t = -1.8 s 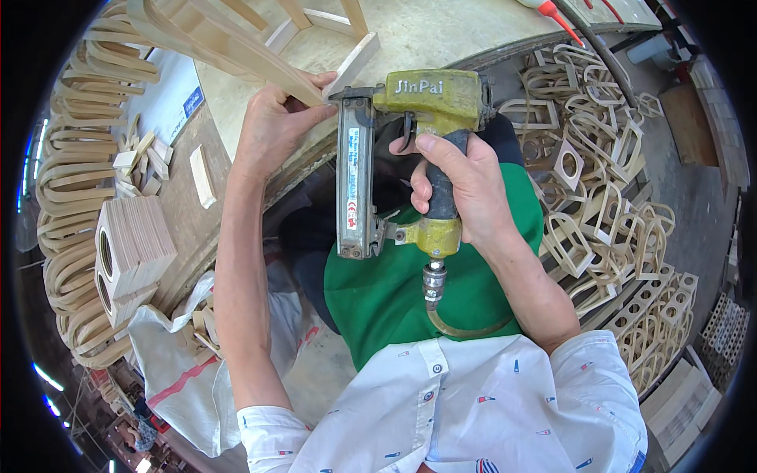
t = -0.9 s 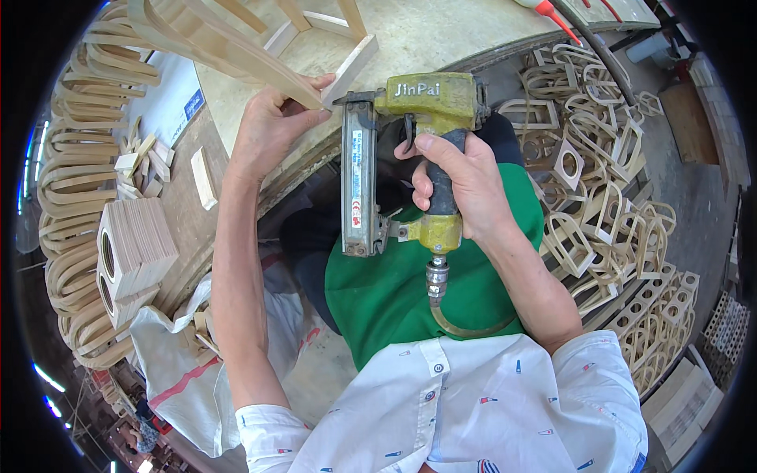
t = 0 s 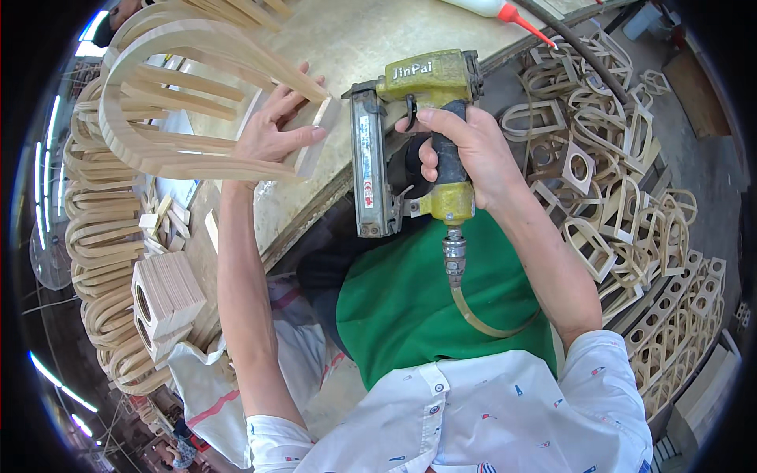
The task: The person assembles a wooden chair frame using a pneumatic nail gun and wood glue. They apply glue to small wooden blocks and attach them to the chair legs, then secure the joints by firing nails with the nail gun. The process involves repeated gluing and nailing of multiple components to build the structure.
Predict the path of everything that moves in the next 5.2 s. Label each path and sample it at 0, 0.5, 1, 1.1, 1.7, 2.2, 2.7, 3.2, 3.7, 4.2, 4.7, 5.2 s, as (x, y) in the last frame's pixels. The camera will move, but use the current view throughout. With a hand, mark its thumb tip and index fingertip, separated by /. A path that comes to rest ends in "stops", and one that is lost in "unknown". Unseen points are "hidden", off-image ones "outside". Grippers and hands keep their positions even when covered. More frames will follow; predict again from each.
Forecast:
yellow-green pneumatic nail gun: (426, 106) (421, 110) (420, 113) (414, 112) (419, 113) (411, 109) (454, 52) (393, 122) (387, 134) stops
arched wooden frame: (207, 101) (207, 101) (206, 102) (203, 104) (205, 102) (204, 98) (237, 99) (242, 102) (233, 108) stops
left hand: (322, 134)/(322, 85) (322, 133)/(325, 83) (320, 131)/(324, 82) (318, 131)/(322, 83) (316, 120)/(322, 86) (314, 117)/(321, 83) (322, 116)/(329, 80) (321, 116)/(327, 74) (317, 116)/(326, 80) stops
right hand: (423, 110)/(407, 117) (422, 118)/(406, 123) (417, 124)/(402, 128) (415, 122)/(401, 125) (418, 122)/(403, 127) (411, 118)/(394, 122) (448, 76)/(434, 82) (424, 141)/(382, 113) (412, 151)/(374, 124) stops

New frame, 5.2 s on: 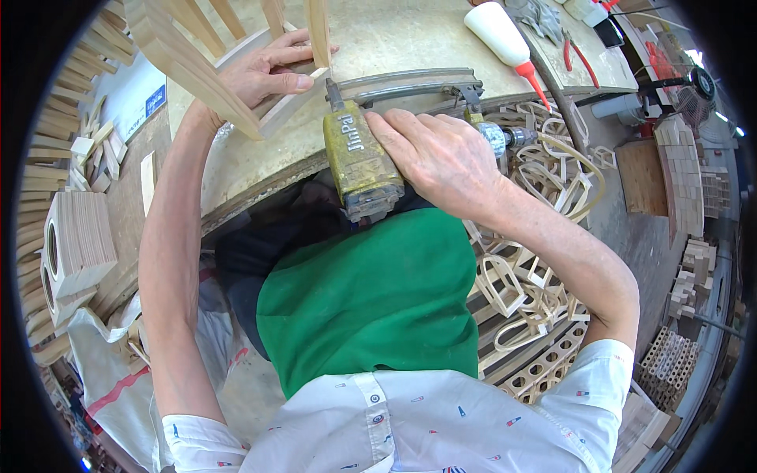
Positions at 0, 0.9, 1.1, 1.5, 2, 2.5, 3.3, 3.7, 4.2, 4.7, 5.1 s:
yellow-green pneumatic nail gun: (378, 127) (451, 54) (434, 51) (400, 45) (413, 31) stops
arched wooden frame: (227, 39) (212, 30) (207, 35) (184, 56) (205, 30) (147, 101) (115, 133) (230, 15) (215, 23) (215, 23) (228, 20)
small wooden slat: (149, 182) (149, 182) (149, 182) (149, 182) (149, 182) (149, 182) (149, 182) (149, 182) (149, 177) (252, 187) (289, 115)
left hand: (311, 86)/(330, 55) (298, 91)/(313, 61) (298, 92)/(313, 56) (250, 72)/(267, 47) (154, 65)/(186, 52) (65, 182)/(94, 142) (281, 44)/(243, 16) (203, 189)/(177, 160) (149, 201)/(137, 202) (229, 206)/(225, 170) (241, 147)/(243, 117)
right hand: (402, 153)/(378, 113) (459, 37)/(461, 37) (448, 10)/(446, 34) (429, 20)/(433, 38) (414, 71)/(414, 51) (308, 162)/(287, 154) (304, 150)/(298, 110) (330, 75)/(337, 61) (340, 78)/(347, 52) (283, 175)/(260, 164) (313, 105)/(305, 94)

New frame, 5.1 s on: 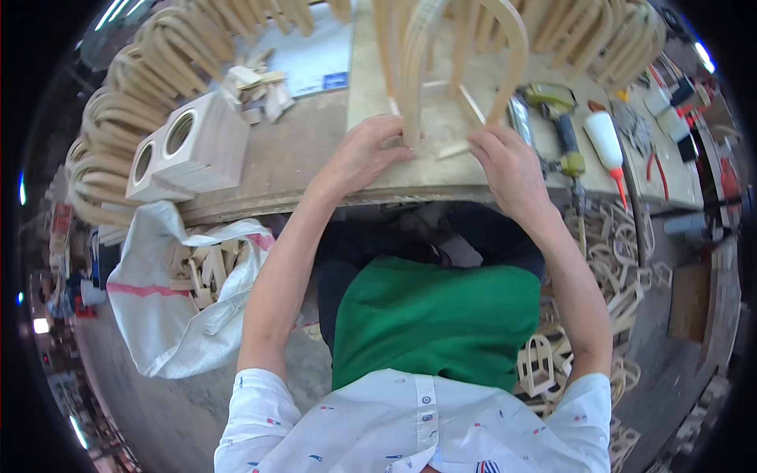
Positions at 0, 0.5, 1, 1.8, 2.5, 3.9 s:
yellow-green pneumatic nail gun: (550, 115) (550, 115) (550, 115) (550, 115) (548, 126) (488, 218)
arched wooden frame: (447, 61) (438, 88) (443, 85) (441, 86) (437, 84) (439, 96)
small wooden slat: (455, 149) (439, 154) (440, 150) (438, 152) (451, 148) (456, 145)
left hand: (407, 154)/(416, 133) (416, 175)/(422, 147) (418, 171)/(425, 145) (422, 172)/(434, 147) (417, 168)/(430, 150) (424, 169)/(437, 147)
right hand: (477, 149)/(473, 139) (461, 156)/(462, 150) (460, 150)/(459, 145) (454, 149)/(452, 139) (558, 114)/(570, 118) (488, 225)/(475, 217)

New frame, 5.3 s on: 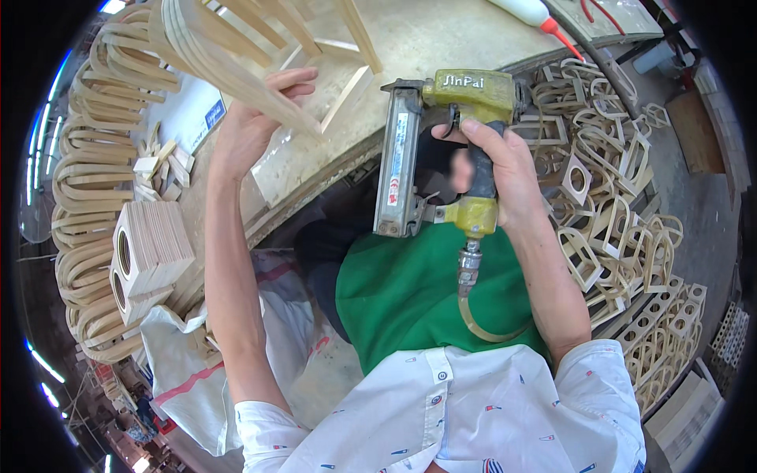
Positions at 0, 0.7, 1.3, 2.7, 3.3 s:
yellow-green pneumatic nail gun: (464, 118) (455, 84) (452, 82) (471, 58) (440, 107)
arched wooden frame: (266, 50) (251, 44) (249, 47) (283, 58) (284, 57)
left hand: (304, 111)/(312, 73) (355, 98)/(360, 48) (349, 93)/(357, 57) (355, 93)/(356, 55) (354, 91)/(352, 52)
right hand: (469, 120)/(453, 124) (457, 85)/(442, 90) (451, 83)/(440, 98) (486, 105)/(460, 67) (457, 122)/(428, 94)

